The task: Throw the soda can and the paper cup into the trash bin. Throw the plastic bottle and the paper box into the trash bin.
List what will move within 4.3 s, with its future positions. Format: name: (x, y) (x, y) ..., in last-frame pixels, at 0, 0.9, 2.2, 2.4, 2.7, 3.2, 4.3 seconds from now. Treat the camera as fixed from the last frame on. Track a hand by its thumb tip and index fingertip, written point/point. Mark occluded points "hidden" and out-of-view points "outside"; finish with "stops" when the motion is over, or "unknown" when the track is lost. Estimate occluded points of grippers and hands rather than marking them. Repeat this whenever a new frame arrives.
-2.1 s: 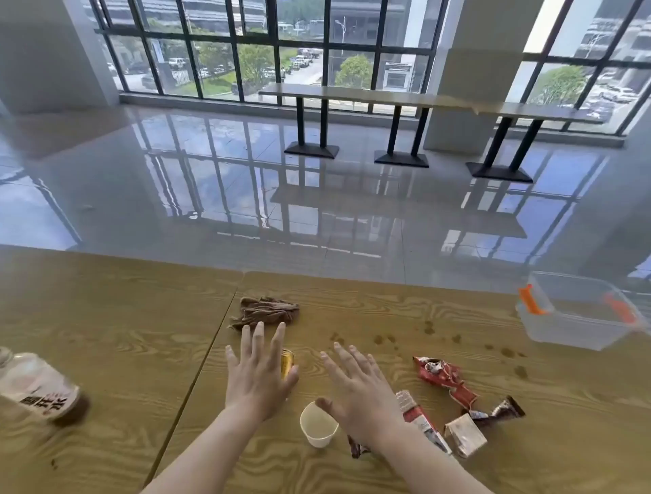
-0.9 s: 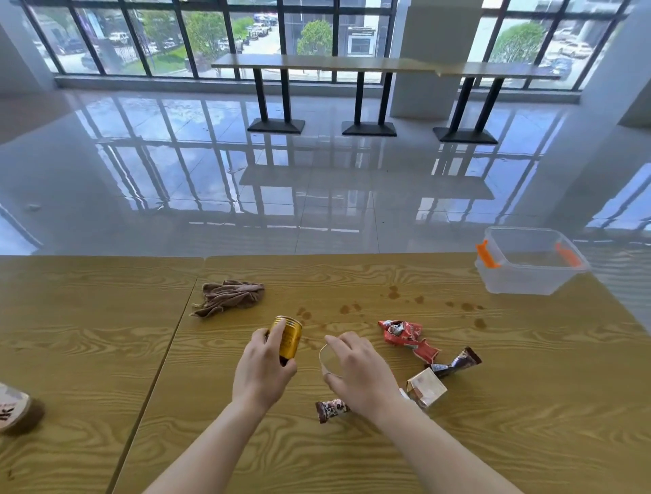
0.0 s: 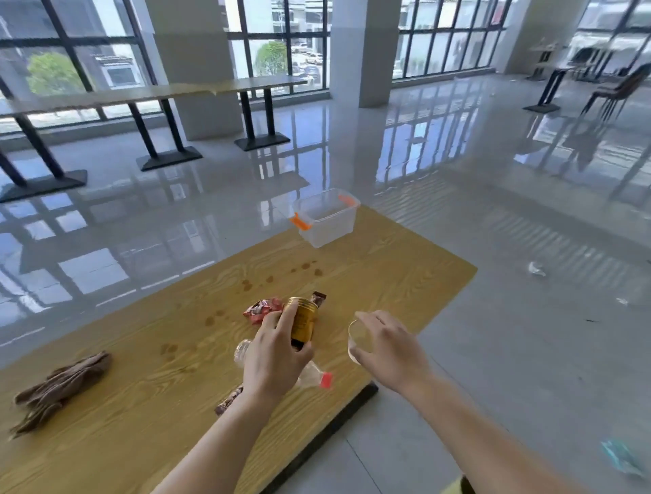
gold soda can: (300, 321) (513, 459) outside outside outside stops
white paper cup: (359, 340) outside outside outside outside stops
left hand: (312, 342)/(294, 298) (547, 479)/(530, 435) outside outside outside/(503, 480) (516, 468)/(516, 443) (372, 379)/(355, 340)
right hand: (350, 344)/(356, 309) (573, 491)/(578, 463) outside outside outside outside/(540, 476) (404, 368)/(400, 334)

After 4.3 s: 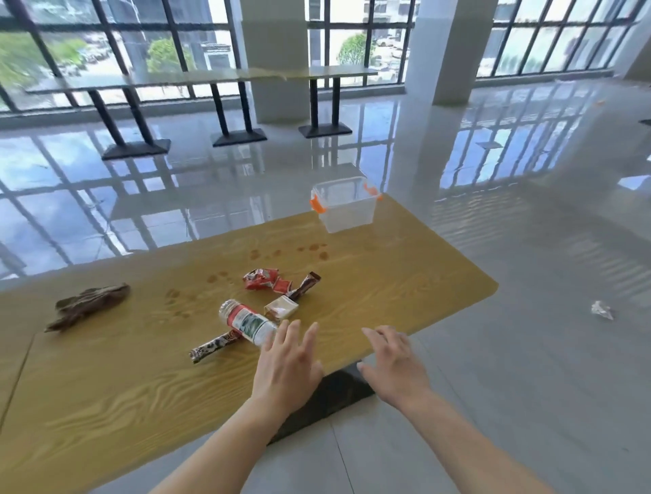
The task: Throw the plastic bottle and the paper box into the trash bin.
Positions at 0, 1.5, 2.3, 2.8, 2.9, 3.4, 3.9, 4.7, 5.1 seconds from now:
clear plastic bottle with red cap: (254, 326) (266, 351) (257, 329) (280, 333) (290, 337) (370, 375) (451, 443) outside outside
small paper box: (282, 307) (284, 327) (300, 317) (336, 332) (349, 338) (454, 397) outside outside outside
left hand: (319, 358)/(314, 318) (252, 329)/(267, 324) (236, 331)/(258, 301) (254, 340)/(280, 311) (266, 345)/(292, 317) (364, 391)/(391, 363) (469, 464)/(492, 437) outside outside
right hand: (359, 358)/(366, 325) (293, 315)/(268, 300) (301, 312)/(300, 300) (329, 333)/(334, 319) (341, 342)/(348, 326) (455, 409)/(468, 392) outside outside outside

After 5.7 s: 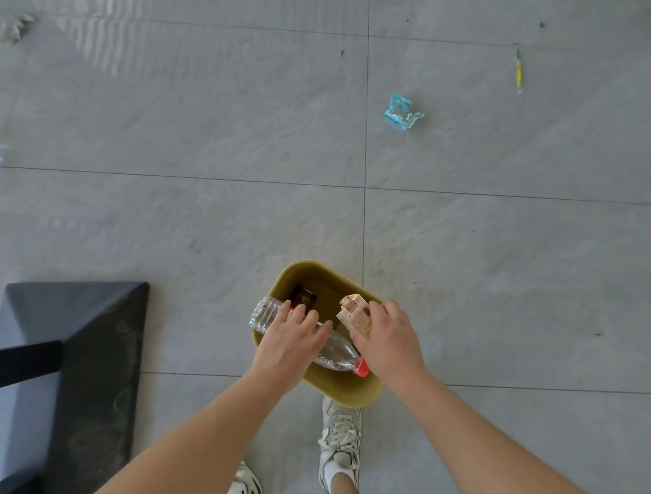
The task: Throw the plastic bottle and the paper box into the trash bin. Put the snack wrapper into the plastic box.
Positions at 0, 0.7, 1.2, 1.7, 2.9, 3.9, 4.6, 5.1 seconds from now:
small paper box: (355, 315) (332, 302) (332, 302) (332, 302) hidden hidden hidden hidden
left hand: (307, 355)/(327, 317) (304, 359)/(315, 327) (299, 353)/(303, 316) (198, 384)/(177, 286) unknown
right hand: (349, 325)/(367, 304) (359, 328)/(369, 301) (354, 326)/(364, 295) (313, 352)/(332, 286) unknown

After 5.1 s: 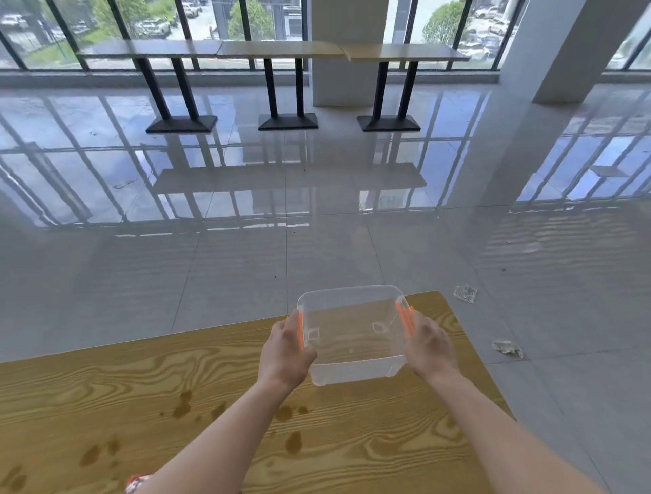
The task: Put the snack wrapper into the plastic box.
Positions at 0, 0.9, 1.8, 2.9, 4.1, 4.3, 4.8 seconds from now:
clear plastic box with orange latches: (352, 334) outside outside outside stops
large red snack wrapper: (137, 483) (137, 483) (137, 483) outside (124, 491) (103, 483) outside
left hand: (313, 345)/(311, 318) outside outside outside outside outside outside
right hand: (403, 320)/(405, 322) (68, 442)/(76, 434) outside outside/(117, 472) outside outside outside

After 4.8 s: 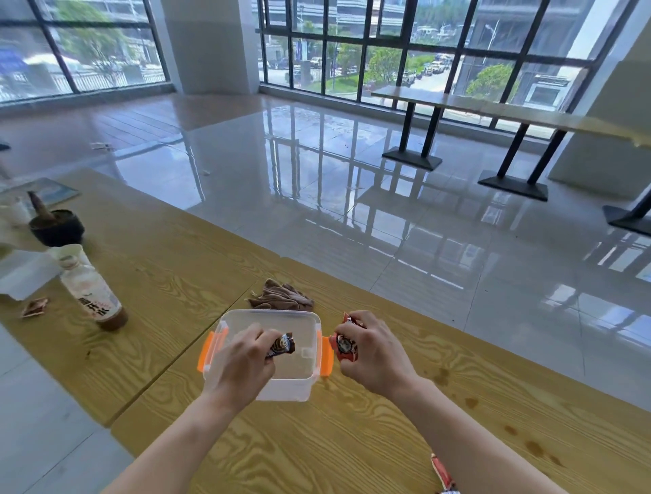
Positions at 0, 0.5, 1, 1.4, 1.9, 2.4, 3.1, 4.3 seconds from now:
long black-and-white snack wrapper: (278, 346) (263, 349) (262, 368) (256, 369) (250, 369) stops
large red snack wrapper: (346, 343) (289, 339) (285, 349) (287, 356) stops
small red snack wrapper: (440, 471) (440, 471) (440, 471) (440, 471) (440, 471) (440, 471) (441, 476) (320, 358)
dark brown snack wrapper: outside outside outside outside outside outside outside (386, 374)
left hand: (262, 366)/(278, 343) (233, 368)/(246, 357) (239, 374)/(252, 359) (267, 367)/(270, 346) (341, 384)/(347, 354) (429, 476)/(444, 450) (426, 471)/(429, 467) (316, 375)/(317, 360)
right hand: (339, 358)/(335, 331) (285, 351)/(278, 327) (279, 350)/(274, 325) (293, 348)/(291, 323) (376, 385)/(375, 354) (486, 468)/(476, 436) outside (399, 375)/(403, 382)

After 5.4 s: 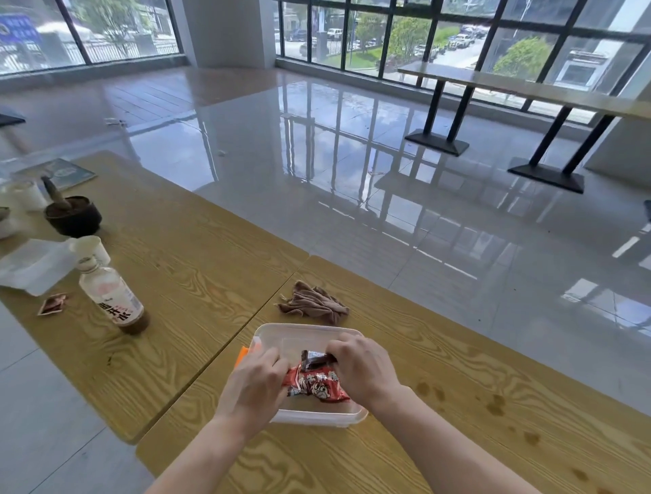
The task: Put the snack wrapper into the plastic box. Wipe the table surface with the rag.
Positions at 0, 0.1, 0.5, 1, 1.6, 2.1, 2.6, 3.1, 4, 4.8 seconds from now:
clear plastic box with orange latches: (305, 374) (305, 374) (305, 374) (307, 374) (327, 366) (441, 396) (639, 485) outside outside outside
long black-and-white snack wrapper: (284, 388) (284, 388) (284, 388) (284, 388) (296, 376) (395, 392) (557, 458) outside outside hidden
large red snack wrapper: (321, 384) (321, 384) (321, 384) (321, 384) (344, 371) (456, 405) outside outside outside outside
small red snack wrapper: (291, 377) (290, 378) (297, 404) (297, 404) (312, 396) (422, 422) outside outside outside hidden
dark brown snack wrapper: (318, 361) (317, 361) (314, 398) (314, 398) (332, 394) (446, 427) outside outside outside hidden
left hand: (282, 401)/(283, 388) (283, 398)/(284, 386) (267, 392)/(276, 370) (251, 376)/(255, 348) (265, 361)/(273, 325) (380, 369)/(389, 345) (553, 421)/(567, 398) outside outside outside
right hand: (341, 354)/(336, 363) (338, 356)/(334, 363) (340, 365)/(335, 353) (356, 366)/(367, 331) (380, 364)/(381, 364) (510, 416)/(516, 416) outside outside outside outside

